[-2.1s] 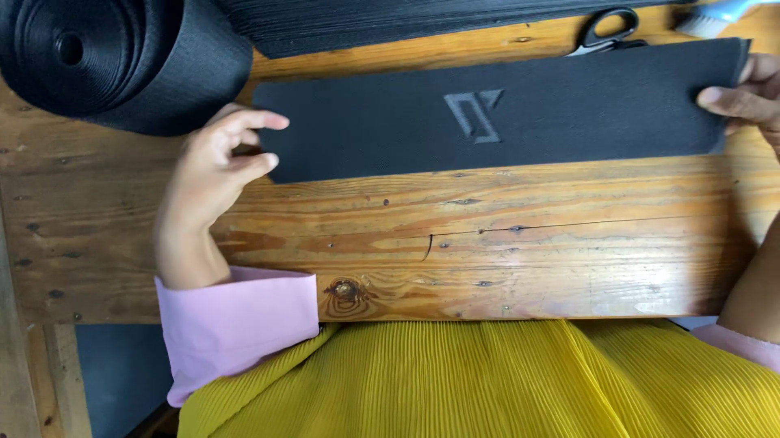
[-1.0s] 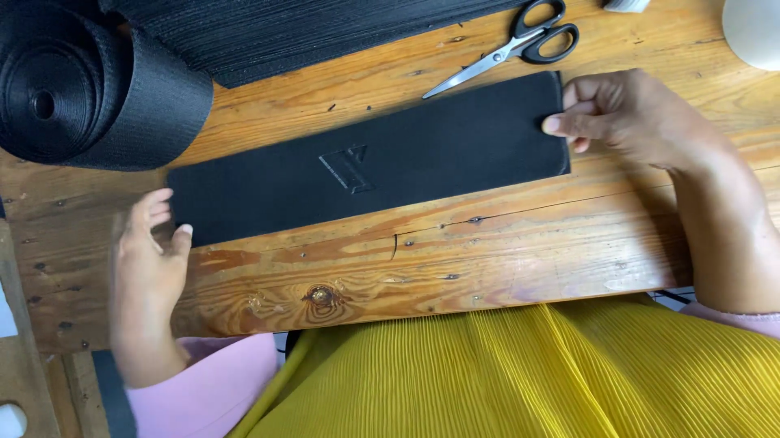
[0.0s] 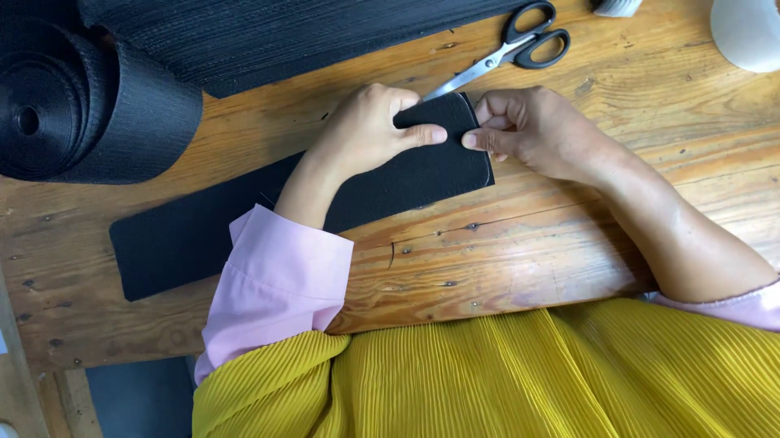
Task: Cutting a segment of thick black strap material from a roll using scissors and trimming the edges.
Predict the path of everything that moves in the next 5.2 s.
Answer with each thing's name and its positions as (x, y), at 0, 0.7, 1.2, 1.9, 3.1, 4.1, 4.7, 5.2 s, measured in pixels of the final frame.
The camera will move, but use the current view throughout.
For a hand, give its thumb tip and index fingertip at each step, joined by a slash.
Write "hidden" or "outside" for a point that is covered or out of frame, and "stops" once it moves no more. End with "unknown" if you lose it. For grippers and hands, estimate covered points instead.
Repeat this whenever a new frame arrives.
black strap segment with embossed logo: (307, 198) (301, 196) (298, 195) (287, 193) (247, 208) (259, 202) stops
black-handled scissors: (495, 60) (495, 60) (503, 68) (511, 74) (460, 165) (456, 154) stops
left hand: (450, 129)/(393, 134) (444, 132)/(400, 125) (435, 121)/(393, 124) (423, 114)/(359, 112) (362, 87)/(297, 99) (374, 92)/(311, 99) (374, 89)/(329, 100) (370, 87)/(358, 80)
right hand: (463, 147)/(476, 146) (518, 92)/(522, 107) (557, 65)/(535, 40) (547, 104)/(559, 77) (474, 207)/(497, 185) (464, 201)/(492, 175) (462, 201)/(490, 173) (463, 200)/(494, 168)

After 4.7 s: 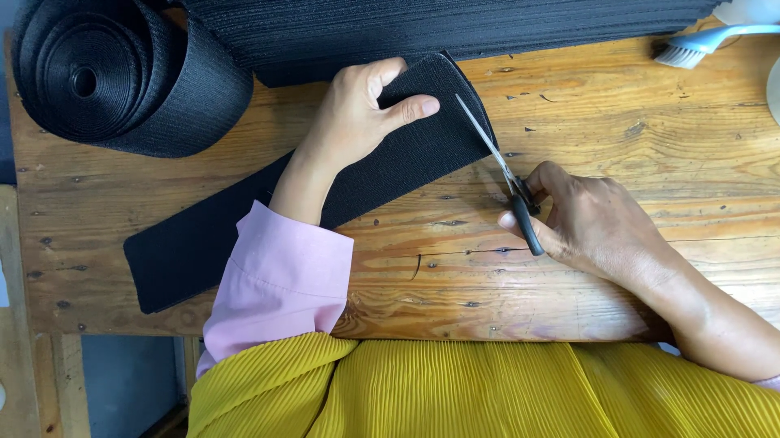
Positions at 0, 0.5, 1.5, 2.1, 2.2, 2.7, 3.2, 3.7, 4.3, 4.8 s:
left hand: (438, 100)/(391, 104) (436, 98)/(422, 89) (434, 98)/(384, 101) (434, 101)/(403, 104) (434, 101)/(394, 105) (432, 100)/(399, 102) (433, 103)/(424, 91) (441, 112)/(446, 74) (441, 110)/(447, 68) (448, 118)/(445, 97)
right hand: (504, 222)/(534, 199) (505, 221)/(538, 194) (507, 217)/(546, 196) (504, 221)/(544, 193) (505, 221)/(544, 192) (506, 218)/(548, 197) stops

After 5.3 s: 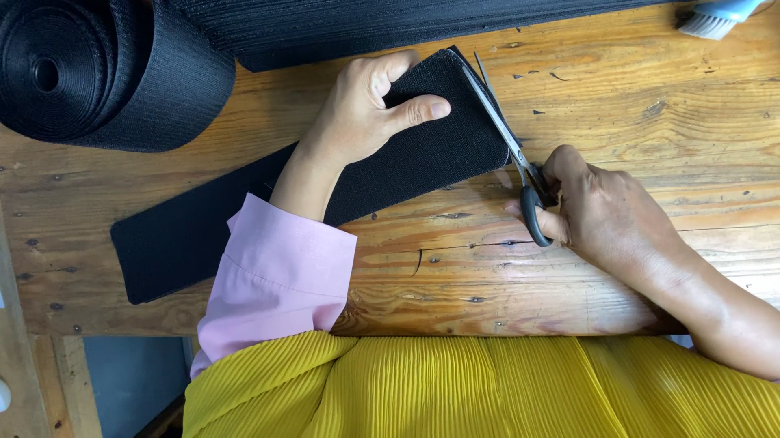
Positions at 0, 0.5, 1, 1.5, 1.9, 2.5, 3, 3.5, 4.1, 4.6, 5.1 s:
left hand: (449, 102)/(436, 88) (458, 114)/(448, 98) (457, 111)/(425, 108) (461, 117)/(456, 96) (460, 116)/(449, 100) (465, 124)/(467, 89) (469, 130)/(461, 108) (474, 135)/(480, 89) (474, 136)/(463, 111) (475, 136)/(426, 125) (476, 144)/(447, 131)
right hand: (515, 210)/(560, 183) (508, 218)/(559, 181) (511, 213)/(561, 179) (511, 211)/(559, 175) (516, 208)/(563, 176) (517, 207)/(563, 176) (523, 203)/(561, 167) (524, 204)/(562, 170) (530, 199)/(562, 168) (529, 199)/(559, 166) (519, 191)/(555, 164)

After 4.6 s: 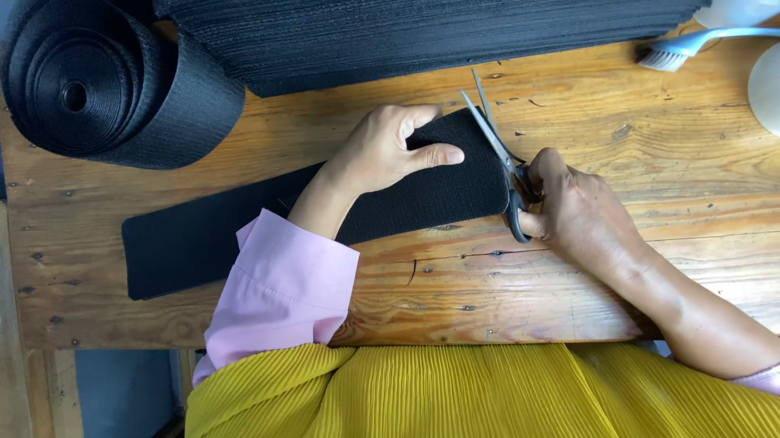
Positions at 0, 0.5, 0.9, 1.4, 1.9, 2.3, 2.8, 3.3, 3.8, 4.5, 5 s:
black-handled scissors: (508, 163) (510, 164) (510, 161) (511, 160) (512, 159) (511, 157) (513, 157) (519, 158) (593, 128) (534, 166) (523, 164)
left hand: (462, 154)/(418, 145) (463, 160)/(437, 150) (466, 158)/(441, 143) (466, 161)/(440, 149) (465, 162)/(437, 152) (464, 160)/(438, 150) (467, 163)/(443, 150) (469, 166)/(446, 155) (477, 169)/(420, 151) (476, 167)/(431, 155) (477, 169)/(448, 160)
right hand: (514, 212)/(540, 183) (504, 205)/(536, 181) (505, 206)/(535, 182) (510, 201)/(536, 177) (514, 205)/(539, 181) (515, 205)/(537, 180) (513, 203)/(540, 178) (521, 203)/(547, 182) (578, 186)/(594, 159) (541, 220)/(561, 174) (531, 218)/(553, 178)

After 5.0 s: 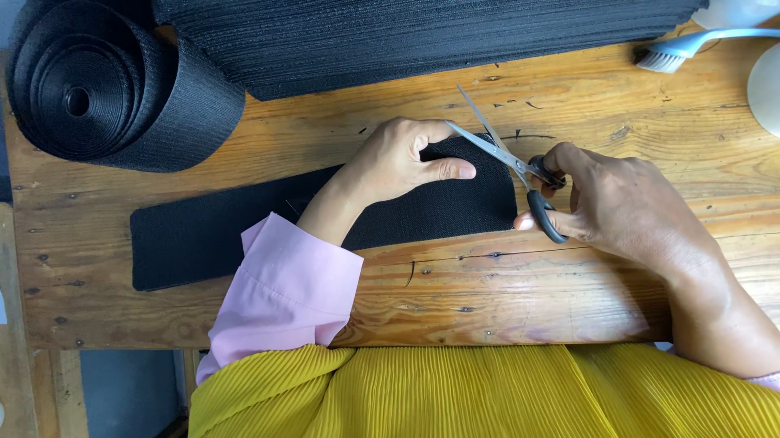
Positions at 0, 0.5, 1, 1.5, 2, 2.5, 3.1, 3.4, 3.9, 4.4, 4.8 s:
left hand: (473, 171)/(445, 161) (474, 174)/(479, 140) (475, 173)/(483, 136) (476, 170)/(448, 159) (477, 169)/(442, 161) (476, 169)/(475, 144) (476, 169)/(459, 155) (477, 169)/(454, 158) (476, 168)/(453, 158) (476, 169)/(459, 154) (476, 169)/(466, 151)
right hand: (528, 219)/(551, 179) (519, 224)/(548, 178) (516, 222)/(552, 169) (521, 213)/(565, 163) (520, 210)/(561, 155) stops

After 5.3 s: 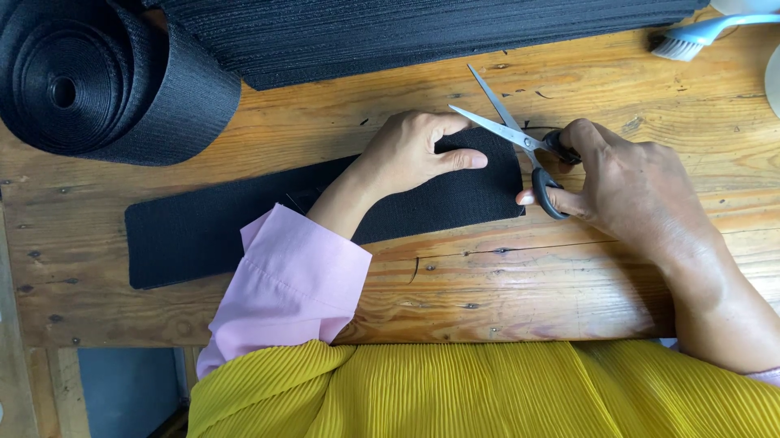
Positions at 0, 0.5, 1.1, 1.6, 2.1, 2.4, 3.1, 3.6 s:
left hand: (484, 162)/(468, 146) (484, 161)/(484, 131) (485, 159)/(436, 147) (484, 162)/(477, 139) (484, 160)/(464, 148) (484, 161)/(465, 147) (484, 160)/(460, 149) (485, 158)/(453, 151)
right hand: (531, 199)/(571, 145) (527, 203)/(573, 151) (548, 181)/(578, 155) (546, 204)/(578, 151) (545, 194)/(568, 156) (545, 190)/(572, 155) (544, 187)/(577, 152) (538, 194)/(584, 159)

